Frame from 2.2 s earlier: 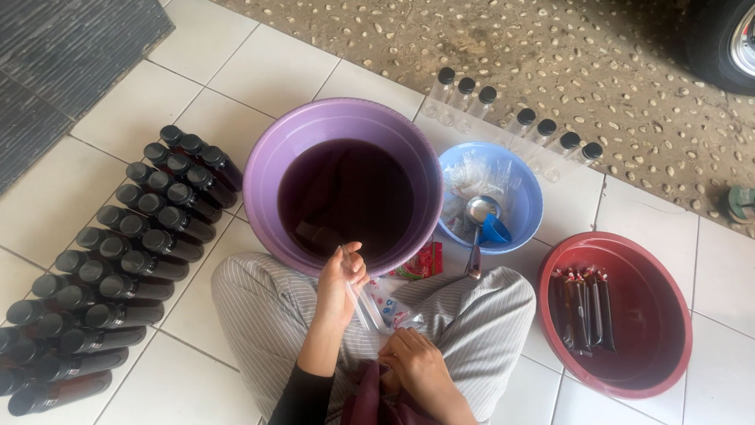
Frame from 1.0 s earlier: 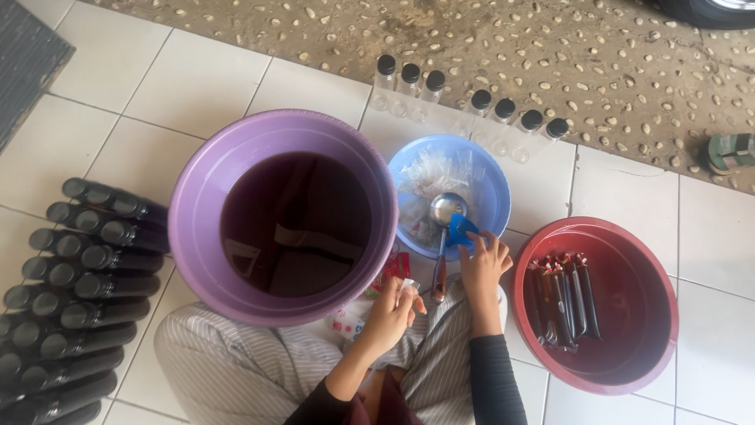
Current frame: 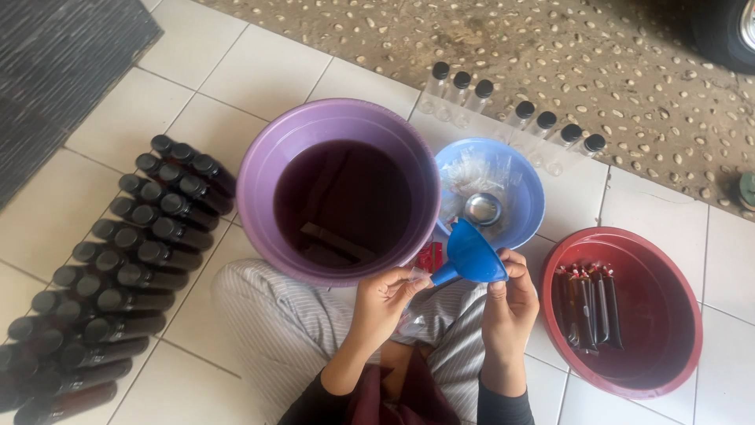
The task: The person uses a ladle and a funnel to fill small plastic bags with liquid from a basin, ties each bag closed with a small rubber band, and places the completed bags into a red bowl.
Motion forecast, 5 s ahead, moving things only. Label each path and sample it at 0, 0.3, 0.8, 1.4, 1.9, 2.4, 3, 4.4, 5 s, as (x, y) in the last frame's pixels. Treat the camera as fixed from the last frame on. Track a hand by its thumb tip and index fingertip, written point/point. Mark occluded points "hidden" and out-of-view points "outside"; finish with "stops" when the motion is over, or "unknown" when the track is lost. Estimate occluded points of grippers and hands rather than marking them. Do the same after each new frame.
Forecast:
blue plastic funnel: (471, 256) (447, 269) (423, 281) (417, 306) (442, 290) (435, 276) (356, 299) (352, 315) (354, 267)
metal ladle with brown handle: (483, 215) (483, 215) (483, 215) (483, 215) (483, 215) (482, 229) (419, 207) (349, 245) (392, 239)
small clear plastic bag: (419, 283) (401, 301) (395, 313) hidden hidden hidden hidden hidden hidden
left hand: (424, 283)/(429, 278) (405, 303)/(410, 295) (401, 313)/(411, 300) (414, 307)/(398, 262) (435, 306)/(410, 249) (431, 303)/(403, 248) (362, 322)/(331, 277) (361, 338)/(328, 289) (362, 288)/(320, 249)
right hand: (498, 279)/(494, 272) (478, 289)/(476, 282) (463, 297)/(461, 295) (457, 311)/(442, 328) (495, 274)/(495, 242) (456, 253)/(469, 255) (418, 252)/(416, 244) (362, 263)/(358, 257) (409, 275)/(403, 260)

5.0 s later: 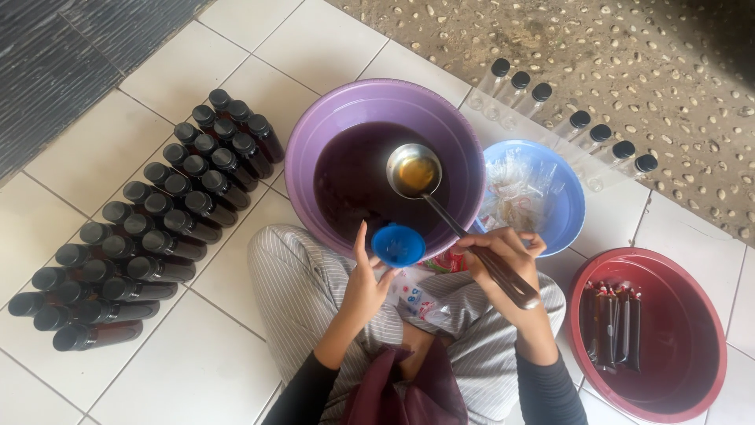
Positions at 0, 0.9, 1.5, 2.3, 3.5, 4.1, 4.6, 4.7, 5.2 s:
blue plastic funnel: (398, 246) (406, 220) (408, 213) (391, 183) (378, 187) (391, 207) stops
metal ladle with brown handle: (452, 221) (470, 266) (467, 257) (471, 192) (433, 230) (492, 216) (486, 246) (478, 254) (470, 260)
small clear plastic bag: hidden (396, 250) (393, 256) (378, 224) hidden hidden hidden hidden (390, 241)
left hand: (397, 269)/(362, 224) (403, 237)/(359, 182) (403, 232)/(354, 173) (391, 200)/(335, 135) (372, 210)/(352, 170) (387, 227)/(375, 187) (399, 228)/(344, 180) (398, 227)/(342, 179) (397, 220)/(335, 170)
right hand: (462, 259)/(457, 244) (492, 315)/(483, 311) (489, 323)/(480, 318) (464, 245)/(463, 240) (437, 245)/(434, 242) (505, 237)/(503, 233) (510, 286)/(502, 283) (504, 294)/(496, 293) (490, 306)/(484, 309)

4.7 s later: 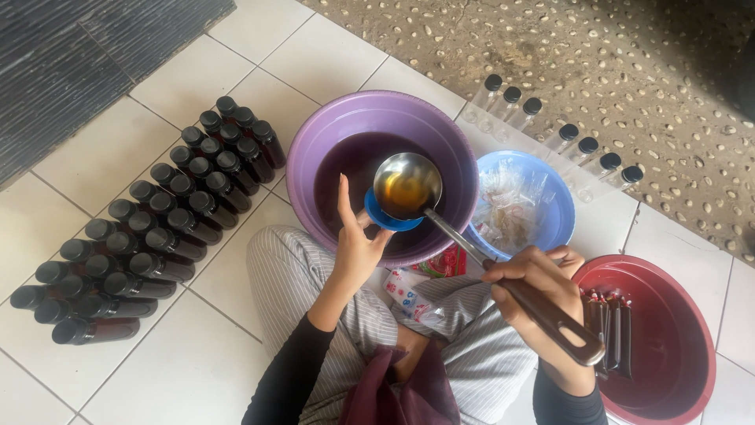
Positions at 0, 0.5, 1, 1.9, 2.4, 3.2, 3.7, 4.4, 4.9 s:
blue plastic funnel: (390, 214) (391, 208) (392, 201) (385, 193) (388, 194) (379, 192) (393, 204) (482, 214) (519, 225)
metal ladle with brown handle: (470, 246) (463, 252) (459, 248) (471, 224) (473, 216) (473, 208) (424, 256) (525, 268) (522, 220)
left hand: (395, 227)/(343, 180) (395, 219)/(337, 170) (392, 212)/(333, 160) (386, 208)/(332, 159) (387, 213)/(337, 160) (382, 207)/(329, 154) (386, 213)/(342, 157) (486, 212)/(460, 148) (533, 220)/(532, 158)
right hand: (494, 284)/(486, 284) (480, 295)/(475, 298) (473, 300)/(470, 299) (498, 291)/(488, 280) (493, 281)/(486, 270) (486, 256)/(482, 239) (430, 279)/(420, 271) (508, 267)/(511, 262) (544, 268)/(544, 260)

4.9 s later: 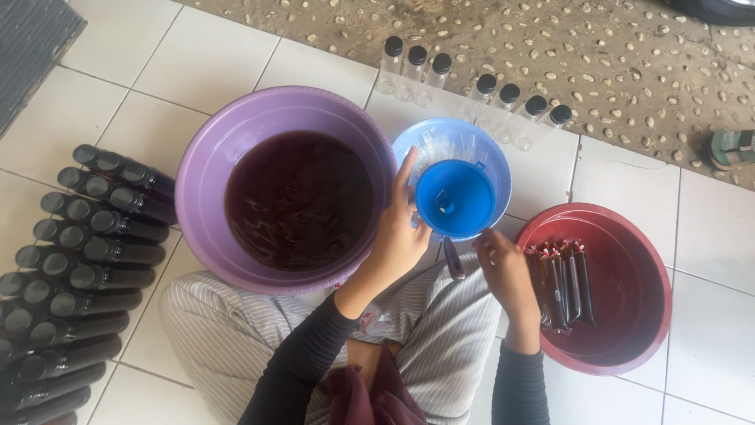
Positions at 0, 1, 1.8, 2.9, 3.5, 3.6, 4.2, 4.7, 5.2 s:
small clear plastic bag: hidden (460, 216) (431, 235) (303, 327) (294, 324) (300, 327) (318, 350) (328, 310) (348, 311)
left hand: (439, 213)/(412, 150) (465, 208)/(436, 148) (439, 231)/(399, 162) (310, 322)/(315, 248) (326, 301)/(326, 287) (327, 310)/(327, 293) (348, 334)/(340, 321) (364, 327)/(344, 329) (352, 309)/(342, 316)
right hand: (479, 246)/(477, 238) (479, 214)/(486, 210) (443, 240)/(442, 220) (318, 302)/(323, 295) (309, 287)/(298, 283) (308, 296)/(300, 289) (329, 304)/(326, 299) (369, 328)/(365, 252) (346, 315)/(349, 299)

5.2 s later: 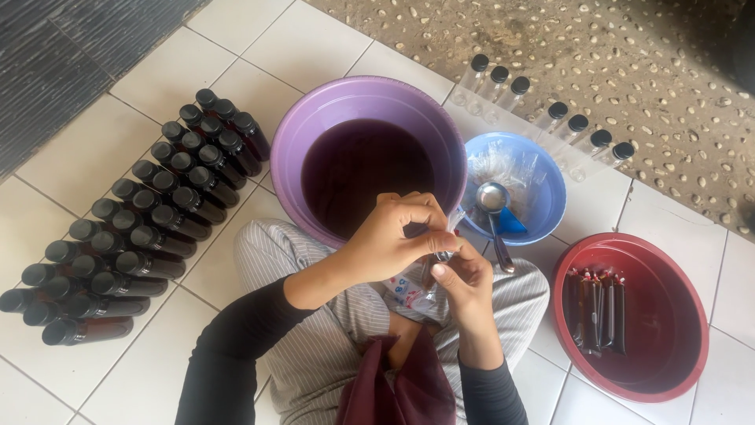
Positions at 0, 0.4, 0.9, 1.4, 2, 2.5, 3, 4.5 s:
small clear plastic bag: (441, 255) (443, 283) (424, 260) (423, 267) (427, 290) (416, 257) (415, 248) (439, 244)
left hand: (460, 243)/(445, 251) (460, 260)/(446, 269) (447, 232)/(435, 250) (444, 234)/(436, 252) (443, 243)/(439, 259) (427, 215)/(426, 234) (426, 217)/(427, 231) (455, 242)/(445, 245)
right hand: (431, 264)/(432, 253) (450, 265)/(423, 297) (422, 272)/(422, 251) (410, 286)/(409, 272) (437, 273)/(416, 295) (422, 268)/(407, 268) (406, 278)/(410, 267) (439, 254)/(445, 252)

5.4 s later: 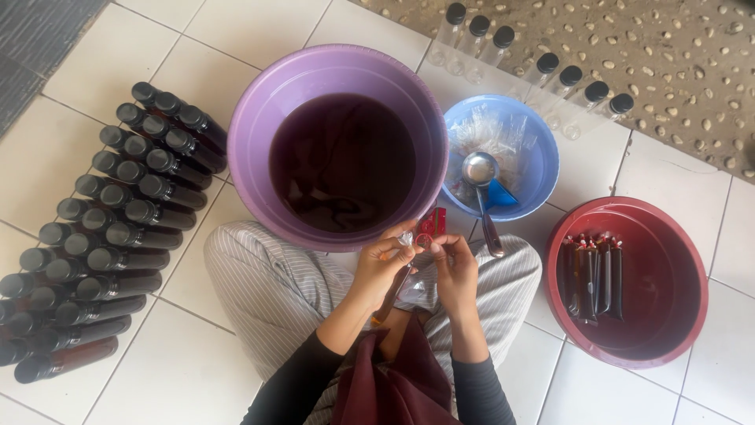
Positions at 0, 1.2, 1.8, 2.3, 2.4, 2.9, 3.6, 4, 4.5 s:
small clear plastic bag: (395, 283) (414, 276) (419, 269) (421, 290) (448, 277) (470, 306) (421, 360) (418, 254) (407, 242)
small red rubber band: (423, 242) (402, 312) (434, 297) (460, 286) (453, 306) (444, 311) hidden hidden hidden
left hand: (416, 247)/(420, 253) (420, 273)/(424, 283) (434, 263)/(429, 263) (439, 286)/(438, 288) (466, 304)/(459, 298) (459, 296)/(455, 295) (443, 298)/(438, 302) (429, 266)/(420, 274) (408, 252)/(398, 260)
right hand: (434, 243)/(434, 242) (402, 355)/(399, 376) (478, 320)/(454, 324) (486, 311)/(475, 323) (466, 383)/(447, 378) (445, 380)/(429, 379) (433, 301)/(432, 298) (418, 281)/(404, 273) (390, 279)/(383, 287)

